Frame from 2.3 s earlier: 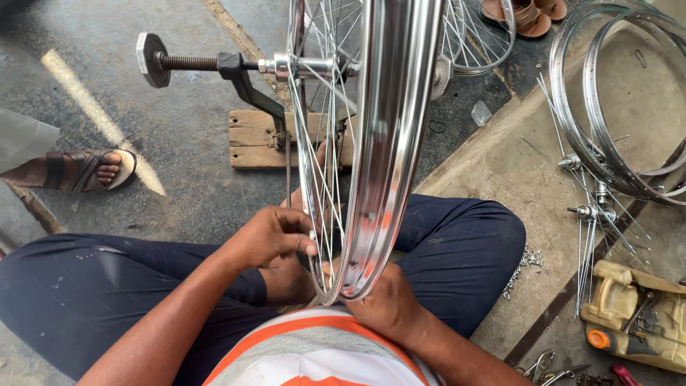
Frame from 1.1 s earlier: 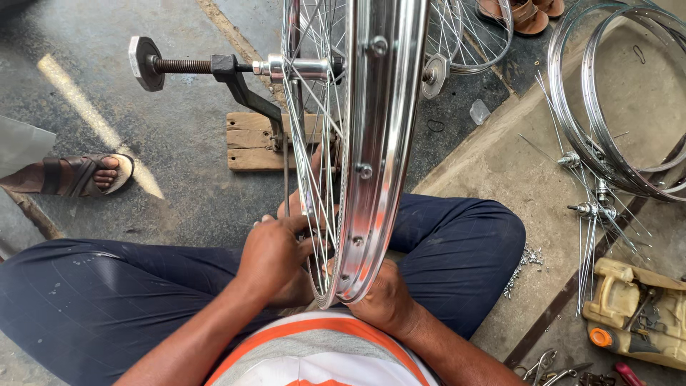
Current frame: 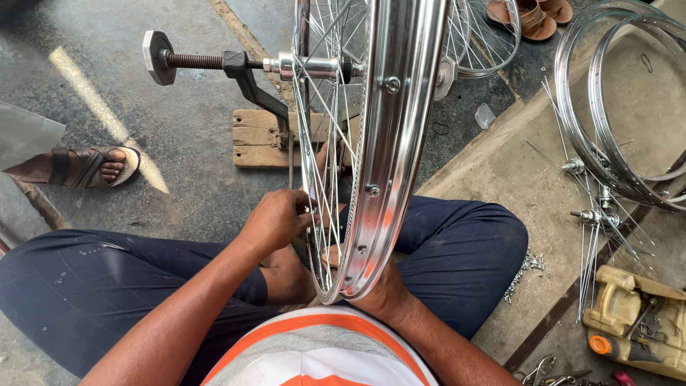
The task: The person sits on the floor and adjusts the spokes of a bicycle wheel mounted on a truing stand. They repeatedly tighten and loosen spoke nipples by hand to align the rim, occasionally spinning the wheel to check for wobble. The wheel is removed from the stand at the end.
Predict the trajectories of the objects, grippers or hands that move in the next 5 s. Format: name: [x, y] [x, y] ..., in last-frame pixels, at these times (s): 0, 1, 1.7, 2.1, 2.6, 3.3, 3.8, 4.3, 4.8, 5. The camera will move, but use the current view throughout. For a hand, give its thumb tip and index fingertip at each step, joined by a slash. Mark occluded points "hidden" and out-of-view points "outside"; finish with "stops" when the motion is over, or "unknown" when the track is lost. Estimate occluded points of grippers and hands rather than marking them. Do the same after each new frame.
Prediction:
small round metal spoke wrench: [308, 211] hidden [305, 214] [308, 215] [298, 186] [263, 196] [270, 199] [303, 221] stops
left hand: [314, 218]/[311, 205] [324, 220]/[317, 204] [317, 235]/[318, 220] [310, 230]/[321, 218] [295, 183]/[296, 172] [260, 195]/[266, 186] [266, 200]/[272, 189] [305, 222]/[304, 210] [306, 219]/[305, 214] [307, 220]/[300, 214]
right hand: [331, 275]/[328, 260] [326, 280]/[328, 264] [329, 286]/[330, 269] [332, 275]/[333, 257] [324, 270]/[325, 253] [323, 297]/[333, 279] [324, 286]/[328, 273] [325, 291]/[329, 270] [323, 285]/[330, 268] [322, 284]/[327, 267]

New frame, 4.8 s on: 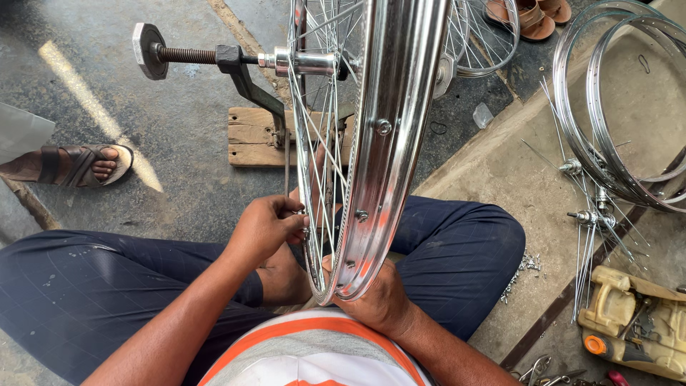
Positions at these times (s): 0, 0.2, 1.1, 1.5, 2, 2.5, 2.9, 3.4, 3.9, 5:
small round metal spoke wrench: [301, 217] [302, 216] [307, 228] [307, 227] [290, 197] [302, 211] [303, 209] [307, 218] stops
left hand: [305, 218]/[304, 213] [305, 219]/[299, 213] [312, 232]/[317, 221] [306, 224]/[307, 219] [289, 201]/[293, 188] [299, 212]/[300, 202] [304, 214]/[302, 205] [305, 227]/[304, 213] [308, 224]/[316, 218] [313, 224]/[317, 211]

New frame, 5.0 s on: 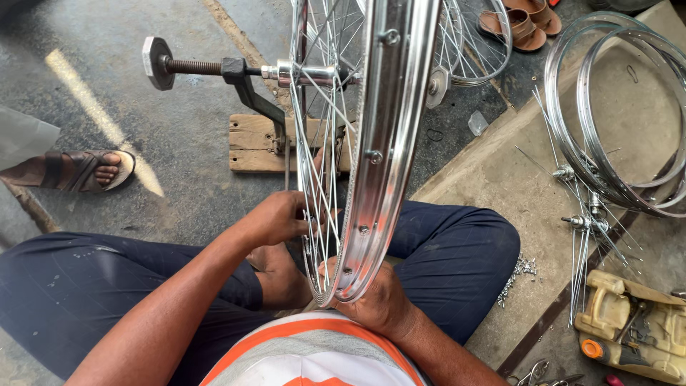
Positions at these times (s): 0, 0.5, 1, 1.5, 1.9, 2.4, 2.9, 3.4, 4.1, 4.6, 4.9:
small round metal spoke wrench: [305, 217] [308, 224] [311, 233] [313, 243] [306, 211] [306, 226] [304, 212] [280, 178] [300, 217] stops
left hand: [310, 227]/[314, 215] [323, 217]/[319, 199] [321, 222]/[305, 214] [311, 249]/[332, 242] [318, 213]/[305, 206] [313, 237]/[329, 227] [315, 222]/[310, 204] [285, 184]/[281, 166] [307, 221]/[303, 211] [314, 223]/[308, 210] [308, 224]/[307, 212]
right hand: [318, 295]/[324, 274] [320, 293]/[326, 274] [324, 282]/[326, 271] [331, 300]/[335, 284] [326, 279]/[327, 262] [329, 292]/[332, 277] [326, 279]/[328, 260] [324, 297]/[329, 279] [321, 297]/[328, 273] stops

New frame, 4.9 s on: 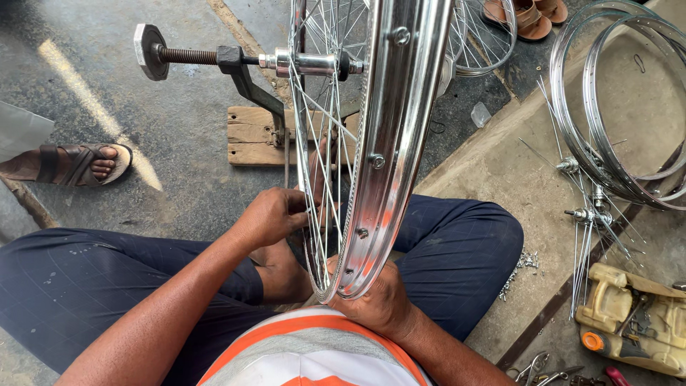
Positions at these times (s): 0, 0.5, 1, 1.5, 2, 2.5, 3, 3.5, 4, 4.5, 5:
small round metal spoke wrench: [303, 210] [292, 191] [267, 197] [268, 199] [270, 200] [277, 206] [297, 209] [301, 211] [308, 236] [304, 209] [310, 229]
left hand: [309, 218]/[308, 207] [293, 197]/[293, 181] [265, 195]/[266, 184] [265, 201]/[268, 187] [267, 201]/[271, 188] [276, 205]/[278, 192] [297, 210]/[300, 192] [302, 212]/[310, 196] [297, 237]/[319, 228] [313, 216]/[301, 207] [316, 230]/[327, 211]
right hand: [319, 294]/[330, 265] [325, 266]/[324, 251] [343, 324]/[367, 287] [322, 292]/[332, 278] [320, 289]/[331, 263] [322, 287]/[330, 265] [321, 288]/[328, 264] [322, 295]/[327, 270] [329, 299]/[334, 288] [320, 290]/[325, 268] [327, 304]/[333, 278]

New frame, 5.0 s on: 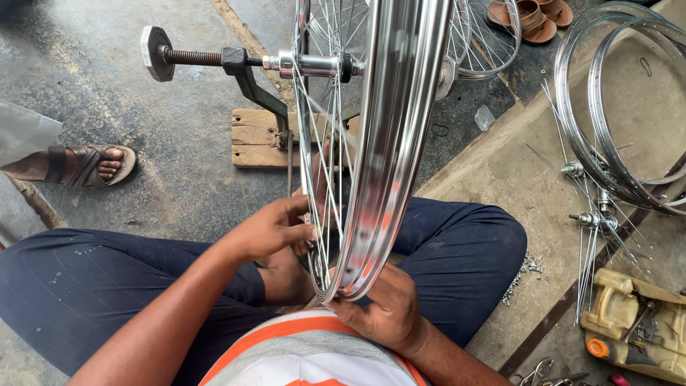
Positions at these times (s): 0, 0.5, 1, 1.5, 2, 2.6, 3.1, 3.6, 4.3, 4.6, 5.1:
small round metal spoke wrench: [312, 231] [314, 237] [306, 219] [305, 213] [304, 201] [306, 203] [306, 206] [268, 200] [276, 203] [279, 204] [302, 210]
left hand: [318, 231]/[329, 212] [322, 247]/[325, 237] [307, 225]/[314, 214] [306, 214]/[313, 204] [306, 209]/[308, 200] [309, 211]/[310, 197] [309, 215]/[311, 202] [268, 197]/[270, 184] [275, 204]/[277, 189] [278, 205]/[278, 192] [300, 214]/[298, 200]
right hand: [329, 305]/[335, 279] [331, 284]/[331, 268] [332, 268]/[326, 252] [337, 277]/[331, 260] [330, 271]/[328, 258] [328, 268]/[326, 254] [330, 268]/[328, 247] [337, 298]/[343, 276] [325, 283]/[329, 262] stops

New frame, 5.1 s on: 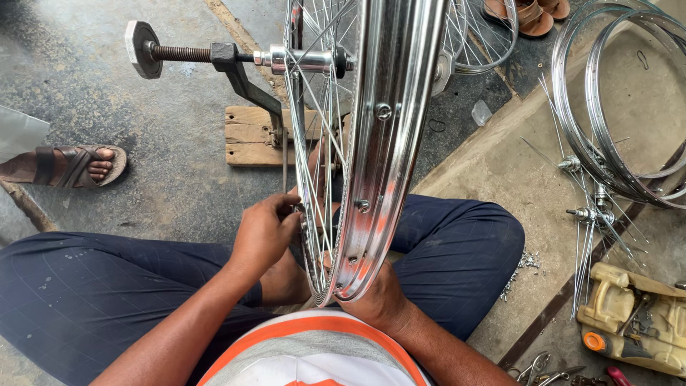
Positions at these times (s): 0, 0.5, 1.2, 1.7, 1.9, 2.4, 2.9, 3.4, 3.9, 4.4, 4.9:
small round metal spoke wrench: [299, 211] [300, 210] [308, 218] [302, 217] [302, 220] [303, 231] [299, 214] [302, 220] [302, 209] [303, 213] [314, 238]
left hand: [297, 216]/[295, 201] [311, 222]/[316, 215] [314, 230]/[319, 217] [315, 221]/[311, 203] [313, 227]/[306, 215] [307, 240]/[302, 220] [301, 226]/[301, 204] [305, 229]/[313, 216] [318, 221]/[314, 209] [321, 217]/[301, 212] [306, 244]/[326, 236]
right hand: [324, 283]/[325, 261] [325, 288]/[327, 269] [325, 287]/[329, 273] [326, 287]/[335, 279] [325, 290]/[330, 279] [322, 295]/[329, 280] [325, 287]/[332, 277] [325, 291]/[330, 275] [323, 291]/[327, 276] [325, 291]/[329, 275] [330, 299]/[333, 275]

